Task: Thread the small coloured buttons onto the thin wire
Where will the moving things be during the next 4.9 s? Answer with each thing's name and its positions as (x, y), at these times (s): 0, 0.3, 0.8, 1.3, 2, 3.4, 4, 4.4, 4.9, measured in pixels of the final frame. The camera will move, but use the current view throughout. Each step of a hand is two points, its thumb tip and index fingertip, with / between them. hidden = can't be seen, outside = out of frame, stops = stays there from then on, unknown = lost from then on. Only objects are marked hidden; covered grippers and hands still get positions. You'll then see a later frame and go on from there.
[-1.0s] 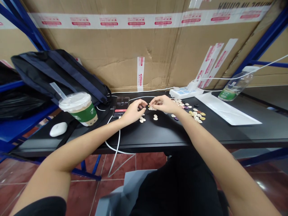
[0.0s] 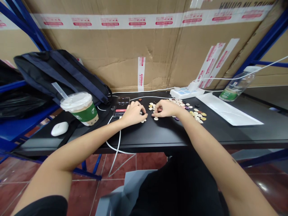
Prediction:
small cream button: (153, 115) (152, 115) (150, 107) (149, 106) (150, 107) (152, 106) hidden hidden hidden
left hand: (147, 115)/(145, 114) (147, 115)/(147, 114) (147, 109)/(151, 109) (147, 105)/(148, 106) (149, 107)/(150, 108) (142, 111)/(144, 111) (143, 112)/(146, 112) (148, 113)/(147, 114) (147, 115)/(150, 116)
right hand: (154, 116)/(158, 116) (152, 117)/(156, 116) (150, 110)/(150, 110) (150, 111)/(149, 109) (149, 111)/(149, 109) (152, 107)/(152, 109) (154, 108)/(155, 111) (154, 118)/(158, 117) (153, 118)/(154, 117)

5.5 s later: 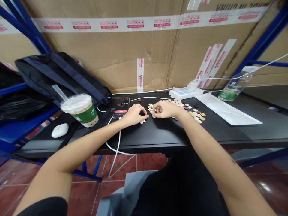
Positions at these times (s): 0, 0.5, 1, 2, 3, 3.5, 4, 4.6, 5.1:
small cream button: (154, 116) (152, 117) (152, 116) (149, 108) (149, 108) (148, 109) (152, 106) hidden hidden
left hand: (148, 117)/(147, 115) (148, 115)/(148, 114) (148, 113)/(148, 112) (148, 110)/(147, 110) (150, 110)/(147, 109) (150, 110)/(147, 109) (140, 109)/(147, 107) (141, 104)/(145, 104) (142, 104)/(145, 104)
right hand: (156, 117)/(155, 116) (153, 117)/(154, 116) (153, 118)/(152, 117) (150, 112)/(149, 110) (149, 113)/(150, 110) (150, 112)/(150, 110) (154, 107)/(151, 107) (138, 124)/(136, 122) (142, 117)/(139, 119)

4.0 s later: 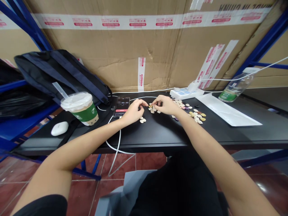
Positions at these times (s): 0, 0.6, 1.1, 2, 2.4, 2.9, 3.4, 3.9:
left hand: (141, 108)/(148, 107) (142, 103)/(146, 103) (143, 103)/(145, 103) (144, 110)/(145, 113) (146, 112)/(144, 113) (144, 108)/(145, 110) (145, 111)/(146, 111) (152, 116)/(151, 114)
right hand: (155, 106)/(152, 106) (138, 123)/(137, 121) (142, 116)/(139, 119) (149, 113)/(148, 114) (151, 110)/(150, 110) (150, 109)/(147, 109) (151, 108)/(148, 109) (151, 104)/(149, 104)

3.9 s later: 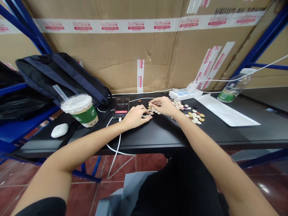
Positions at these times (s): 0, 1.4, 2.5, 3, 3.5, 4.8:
left hand: (152, 117)/(150, 115) (146, 112)/(148, 111) (143, 110)/(147, 110) (143, 108)/(146, 109) (145, 107)/(146, 106) (148, 107)/(148, 108)
right hand: (151, 106)/(148, 105) (152, 107)/(150, 107) (147, 113)/(146, 112) (149, 110)/(149, 110) (149, 109)/(148, 109) (145, 113)/(148, 111)

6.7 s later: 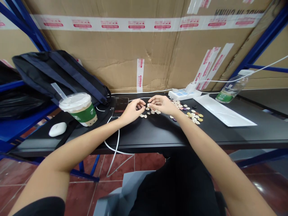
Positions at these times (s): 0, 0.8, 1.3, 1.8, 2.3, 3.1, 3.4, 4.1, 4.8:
left hand: (145, 108)/(145, 106) (144, 111)/(141, 106) (144, 115)/(143, 116) (147, 110)/(147, 111) (148, 114)/(147, 112) (151, 119)/(151, 120) (152, 120)/(150, 118) (150, 117)/(149, 116) (149, 112)/(146, 110)
right hand: (148, 106)/(149, 104) (154, 106)/(151, 106) (156, 106)/(154, 107) (150, 108)/(150, 109) (151, 108)/(151, 109) (153, 106)/(155, 105) (152, 106)/(156, 105) (149, 109)/(149, 107) (148, 113)/(147, 111)

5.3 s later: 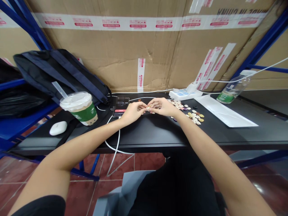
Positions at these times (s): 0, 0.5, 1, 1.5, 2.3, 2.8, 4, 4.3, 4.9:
left hand: (149, 110)/(148, 109) (150, 110)/(148, 111) (145, 109)/(148, 107) (141, 114)/(147, 112) (146, 115)/(144, 116) (145, 116)/(145, 113) (147, 109)/(146, 108) stops
right hand: (148, 112)/(148, 109) (149, 113)/(150, 109) (149, 108)/(149, 106) (153, 106)/(151, 106) (148, 116)/(146, 114) (149, 108)/(148, 108) (150, 110)/(149, 108) (148, 112)/(149, 110) (147, 112)/(149, 109)

